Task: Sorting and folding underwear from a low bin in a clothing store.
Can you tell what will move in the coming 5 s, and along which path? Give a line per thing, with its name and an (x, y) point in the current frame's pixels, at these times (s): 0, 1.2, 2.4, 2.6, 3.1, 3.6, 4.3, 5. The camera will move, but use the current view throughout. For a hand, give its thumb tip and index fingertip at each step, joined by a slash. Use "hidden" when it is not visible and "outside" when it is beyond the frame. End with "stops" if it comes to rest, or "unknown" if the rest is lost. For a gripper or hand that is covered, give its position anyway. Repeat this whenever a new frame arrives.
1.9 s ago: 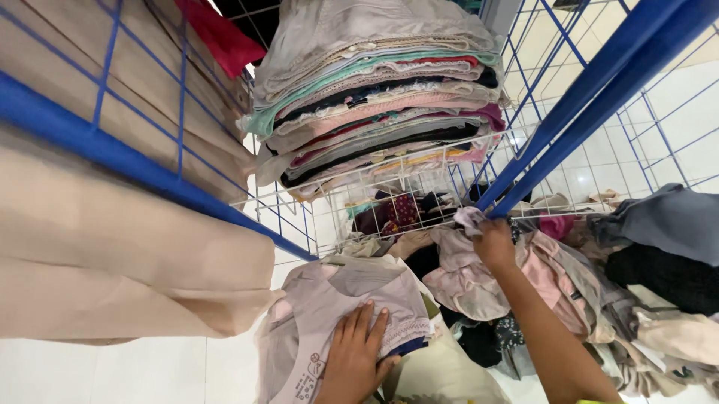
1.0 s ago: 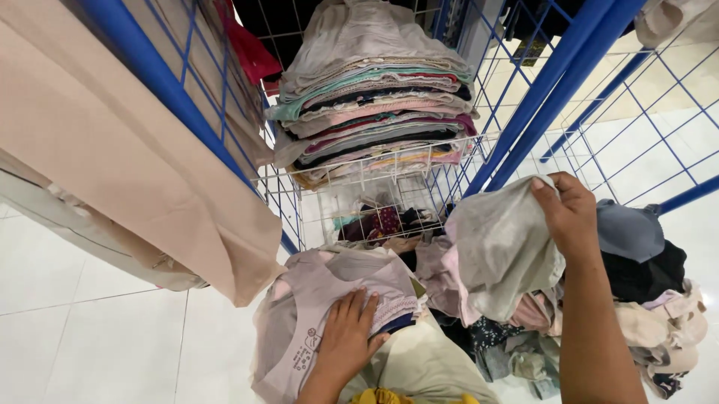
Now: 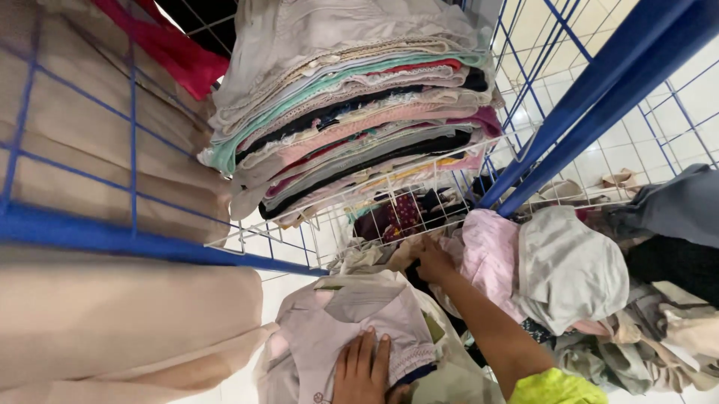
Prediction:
pale pink underwear: hidden hidden hidden hidden (460, 314) (460, 314) (439, 279) (536, 232)
peach underwear: (409, 251) (429, 235) (480, 278) (484, 275) (568, 298) (508, 304) (592, 274) (592, 274)
black underwear: (418, 276) (435, 268) (530, 259) (571, 284) stops
left hand: (408, 382)/(383, 336) (407, 384)/(383, 335) (406, 389)/(383, 344) (407, 390)/(384, 345) (407, 391)/(384, 346) (402, 389)/(383, 352) (397, 399)/(372, 357) (382, 395)/(356, 353)
right hand: (418, 266)/(409, 253) (448, 257)/(447, 242) (486, 286)/(491, 268) (497, 258)/(501, 250) (650, 210)/(654, 203) (611, 186)/(611, 184) (443, 318)/(434, 273) (543, 258)/(564, 242)

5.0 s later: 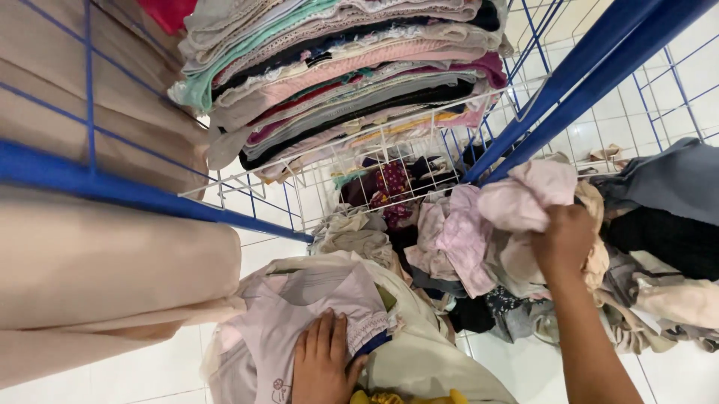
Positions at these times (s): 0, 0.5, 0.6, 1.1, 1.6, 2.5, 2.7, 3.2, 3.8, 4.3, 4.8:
pale pink underwear: (528, 200) (485, 261) stops
cream underwear: (357, 236) (357, 236) (350, 239) (438, 264) outside outside outside outside outside outside outside
left hand: (364, 358)/(339, 315) (371, 360)/(343, 318) (373, 363)/(346, 322) (393, 359)/(373, 312) (421, 377)/(391, 316) (221, 357)/(214, 336) (236, 387)/(246, 366) (313, 388)/(311, 365) outside outside outside/(312, 403)
right hand: (530, 228)/(552, 212) (379, 263)/(376, 244) (376, 261)/(380, 252) (460, 221)/(452, 207) (560, 326)/(526, 258) (523, 224)/(497, 216) (525, 203)/(504, 204) (347, 348)/(318, 325) (402, 291)/(402, 266) (439, 308)/(433, 287) (444, 327)/(423, 297)

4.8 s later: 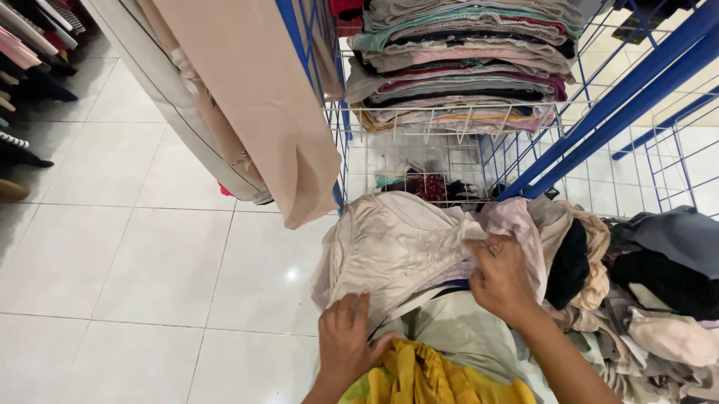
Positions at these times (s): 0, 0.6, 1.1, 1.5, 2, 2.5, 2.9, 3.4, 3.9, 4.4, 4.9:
cream underwear: (395, 245) (400, 242) (396, 247) (402, 253) (499, 177) outside outside outside outside outside outside
stack of folded underwear: (401, 281) (406, 276) (405, 274) (407, 275) (511, 241) outside outside outside outside outside outside
left hand: (393, 333)/(364, 292) (375, 319)/(362, 273) (362, 267)/(358, 260) (359, 265)/(352, 265) (376, 199)/(377, 190) outside outside outside outside outside outside
right hand: (481, 270)/(471, 240) (440, 291)/(442, 250) (449, 278)/(442, 251) (468, 270)/(453, 249) (580, 176)/(580, 153) outside outside outside (542, 11)/outside (561, 9)/outside outside

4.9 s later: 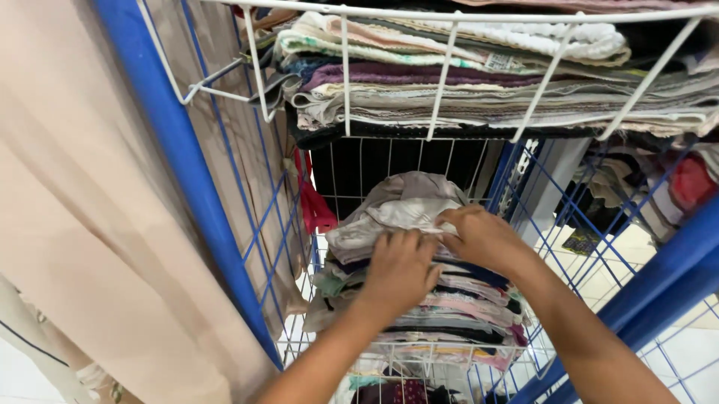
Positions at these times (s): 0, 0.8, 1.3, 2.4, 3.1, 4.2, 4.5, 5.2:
cream underwear: (395, 221) (395, 220) (390, 209) outside hidden hidden hidden hidden
left hand: (440, 270)/(433, 238) (432, 277)/(416, 248) (389, 250)/(377, 225) unknown
right hand: (442, 236)/(443, 220) (424, 168)/(429, 158) (387, 212)/(397, 173) outside outside outside outside outside

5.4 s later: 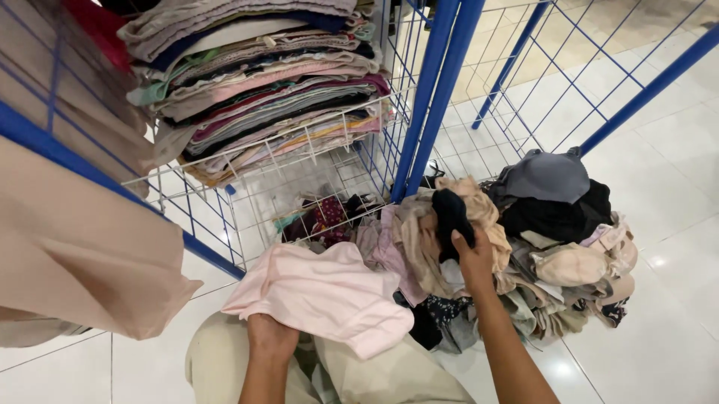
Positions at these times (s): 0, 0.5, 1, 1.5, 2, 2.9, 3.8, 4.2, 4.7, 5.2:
pale pink underwear: (320, 294) (343, 262) (386, 254) (382, 277) stops
black underwear: (453, 222) (491, 218) (469, 234) (386, 297) (287, 399) (255, 354) (291, 352) (288, 336) stops
beige lace underwear: (418, 241) (418, 241) (418, 241) (418, 241) (418, 241) (418, 241) (418, 241) (397, 234) (402, 230) (333, 276)
left hand: (267, 285)/(281, 265) (337, 242)/(339, 225) (390, 260)/(375, 228) (320, 297)/(329, 269) (275, 390)/(293, 348) (143, 359)/(149, 316) outside (297, 365)/(291, 338) (297, 357)/(294, 334) (323, 352)/(311, 318)
right hand: (453, 234)/(456, 230) (518, 187)/(515, 176) (504, 202)/(504, 211) (438, 280)/(436, 263) outside/(293, 389) (323, 273)/(324, 263) (385, 364)/(377, 354) (396, 221)/(390, 211) (419, 187)/(418, 183) (381, 207)/(371, 185)

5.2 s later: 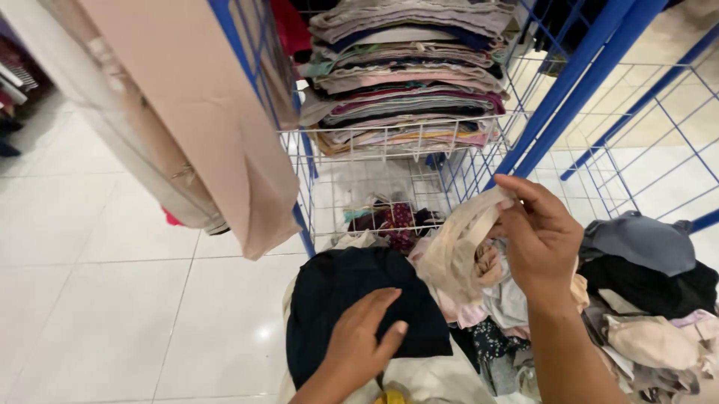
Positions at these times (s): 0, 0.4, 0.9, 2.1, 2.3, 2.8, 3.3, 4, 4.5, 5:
pale pink underwear: (449, 297) (449, 297) (449, 297) (449, 297) (437, 279) (515, 246) (599, 267) (597, 249) stops
lilac pink underwear: hidden hidden hidden hidden hidden (471, 257) (471, 257) (461, 237) (537, 251) (624, 249)
beige lace underwear: (458, 247) (415, 288) (373, 239) (352, 315) stops
tan brown underwear: (489, 260) (489, 260) (489, 260) (489, 260) (489, 260) (489, 260) (489, 260) (481, 256) (486, 276) (494, 305)
left hand: (400, 326)/(395, 293) (366, 320)/(366, 295) (252, 262)/(260, 253) (343, 340)/(349, 316) (367, 332)/(368, 308) (360, 327)/(361, 305) stops
right hand: (506, 204)/(503, 183) (459, 257)/(454, 244) (496, 209)/(499, 201) (447, 293)/(449, 281) (446, 289)/(459, 271) (581, 243)/(579, 243) (705, 282)/(708, 280) (447, 282)/(457, 266) (567, 255)/(562, 248) (675, 243)/(663, 251)

